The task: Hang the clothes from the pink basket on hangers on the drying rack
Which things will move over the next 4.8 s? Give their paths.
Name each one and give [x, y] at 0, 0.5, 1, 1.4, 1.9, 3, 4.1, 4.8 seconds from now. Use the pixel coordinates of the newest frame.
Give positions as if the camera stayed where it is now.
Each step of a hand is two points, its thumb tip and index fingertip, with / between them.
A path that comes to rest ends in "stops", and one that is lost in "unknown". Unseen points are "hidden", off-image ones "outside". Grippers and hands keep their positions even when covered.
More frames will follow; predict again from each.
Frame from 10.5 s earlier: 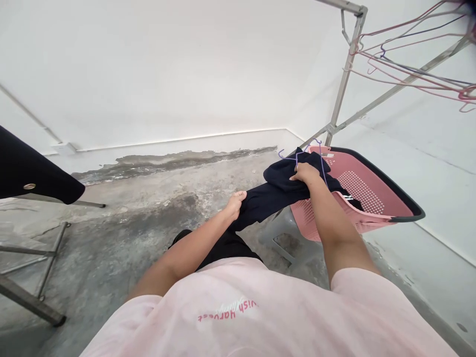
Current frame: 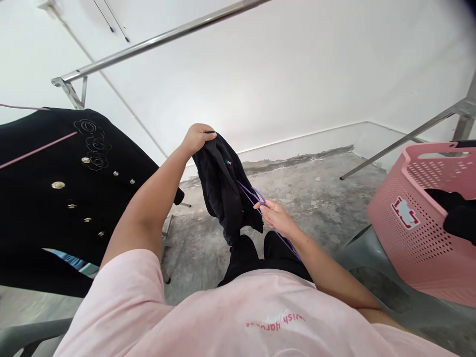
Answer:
navy blazer: [225, 186] [237, 183] [237, 195] [277, 194] [307, 192] [232, 198] [82, 193] [69, 200]
purple hanger: [266, 210] [267, 173] [261, 171] [281, 154] [309, 150] [228, 154] outside outside
left hand: [216, 136]/[214, 139] [233, 164]/[237, 157] [224, 172]/[230, 163] [253, 207]/[253, 184] [222, 179]/[233, 182] [193, 171]/[197, 172] outside [90, 147]/[83, 137]
right hand: [258, 205]/[257, 208] [275, 149]/[271, 157] [263, 148]/[260, 154] [277, 142]/[276, 150] [307, 129]/[297, 134] [262, 155]/[261, 147] [245, 189]/[246, 192] [254, 209]/[253, 212]

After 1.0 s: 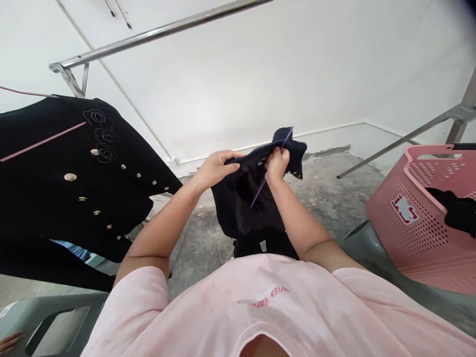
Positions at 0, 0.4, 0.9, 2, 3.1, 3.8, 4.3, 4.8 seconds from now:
navy blazer: [251, 188] [293, 188] [322, 186] [247, 191] [101, 184] [93, 191] [193, 182] [193, 182]
purple hanger: [272, 167] [295, 149] [325, 146] [242, 148] outside outside hidden hidden
left hand: [242, 165]/[247, 157] [272, 200]/[267, 178] [235, 173]/[244, 177] [207, 165]/[210, 166] outside [107, 137]/[98, 126] [227, 198]/[222, 197] [280, 207]/[278, 208]
right hand: [275, 143]/[272, 150] [293, 138]/[289, 146] [324, 125]/[313, 130] [276, 151]/[273, 143] [256, 184]/[255, 186] [264, 203]/[262, 206] [301, 183]/[297, 171] unknown

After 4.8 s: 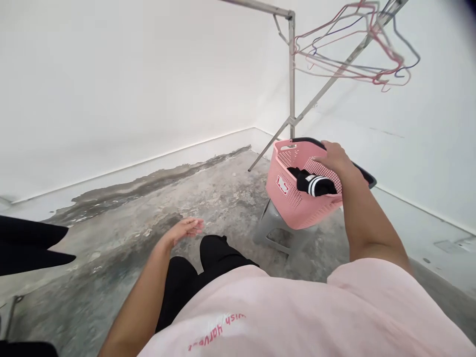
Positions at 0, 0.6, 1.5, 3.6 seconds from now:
black cardigan with white-striped collar: [312, 183] [312, 183] [312, 183] [323, 175]
pink hanger: [353, 48] [353, 48] [342, 62] [387, 150]
left hand: [201, 221]/[202, 222] [213, 235]/[215, 235] [204, 235]/[206, 234] [205, 237]/[206, 235]

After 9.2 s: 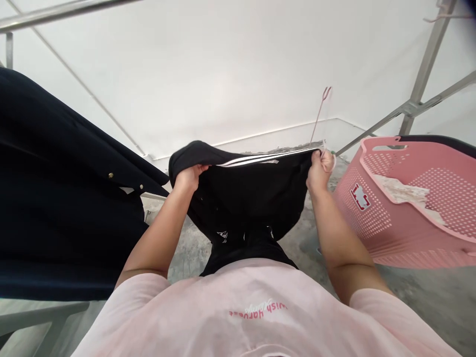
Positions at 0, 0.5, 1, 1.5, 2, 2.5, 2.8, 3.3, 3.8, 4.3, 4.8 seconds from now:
black cardigan with white-striped collar: [249, 193] [263, 201] [264, 209] [251, 210] [241, 217] [247, 216] [248, 218] [254, 217] [257, 207] [274, 180] [280, 203]
pink hanger: [321, 129] [331, 104] [304, 128] [283, 148] [288, 198] [278, 229] [268, 228] [291, 231] [269, 211] [295, 166] [286, 172]
left hand: [200, 148]/[206, 152] [191, 195]/[189, 204] [257, 210]/[253, 190] [214, 184]/[221, 188] [214, 183]/[227, 186] [223, 183]/[234, 185] [226, 187]/[235, 191] [232, 186]/[241, 193] [257, 200]/[263, 196] [240, 209]/[240, 188] [234, 204]/[235, 198]
right hand: [317, 147]/[309, 152] [323, 132]/[318, 140] unknown

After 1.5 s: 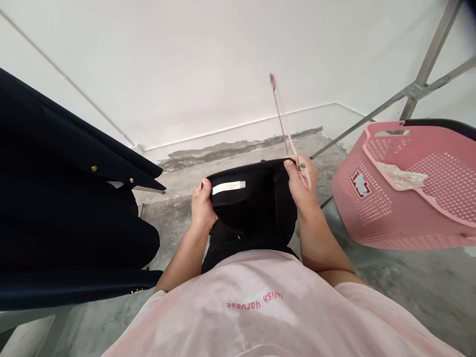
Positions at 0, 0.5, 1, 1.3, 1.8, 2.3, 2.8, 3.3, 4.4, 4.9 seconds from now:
black cardigan with white-striped collar: [251, 203] [240, 210] [247, 208] [248, 211] [255, 210] [258, 199] [277, 170] [282, 194] [270, 204] [199, 177]
pink hanger: [287, 134] [289, 188] [278, 221] [268, 219] [292, 222] [270, 203] [300, 155] [289, 161] [271, 168] [140, 91]
left hand: [211, 176]/[219, 180] [211, 175]/[225, 178] [220, 174]/[232, 177] [223, 179]/[233, 183] [230, 177]/[240, 184] [259, 192]/[265, 188] [240, 203]/[239, 179] [233, 197]/[234, 190] [238, 191]/[238, 192] [100, 137]/[97, 136]
right hand: [285, 159]/[282, 164] [295, 195]/[291, 204] [289, 229]/[297, 243] [270, 225]/[280, 234] [287, 213]/[298, 225] [264, 174]/[272, 183] [287, 144]/[285, 142] [289, 143]/[290, 150] [263, 163]/[267, 160] [244, 181]/[242, 177]

